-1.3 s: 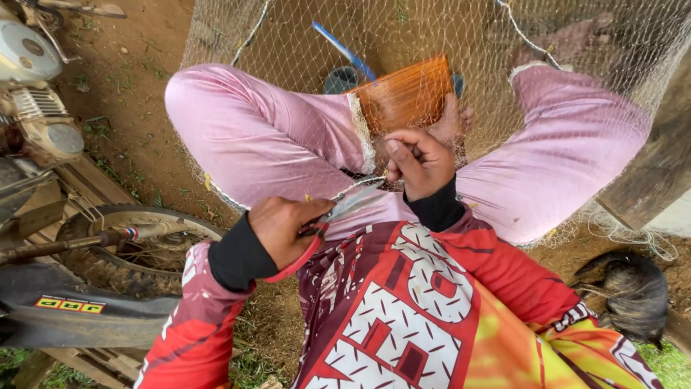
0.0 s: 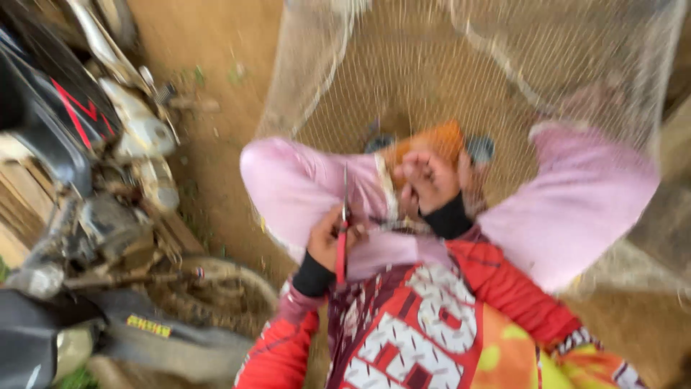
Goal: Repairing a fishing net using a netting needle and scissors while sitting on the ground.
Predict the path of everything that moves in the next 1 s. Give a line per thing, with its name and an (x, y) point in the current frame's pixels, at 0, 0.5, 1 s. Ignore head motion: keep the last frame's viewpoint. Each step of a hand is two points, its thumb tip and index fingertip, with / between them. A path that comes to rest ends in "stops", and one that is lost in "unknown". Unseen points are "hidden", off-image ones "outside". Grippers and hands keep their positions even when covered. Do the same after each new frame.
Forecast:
red-handled scissors: (344, 221) (358, 229) (367, 225)
white fishing net: (459, 108) (458, 118) (455, 135)
right hand: (411, 164)/(409, 160) (407, 176)/(404, 169) (422, 185)/(419, 179)

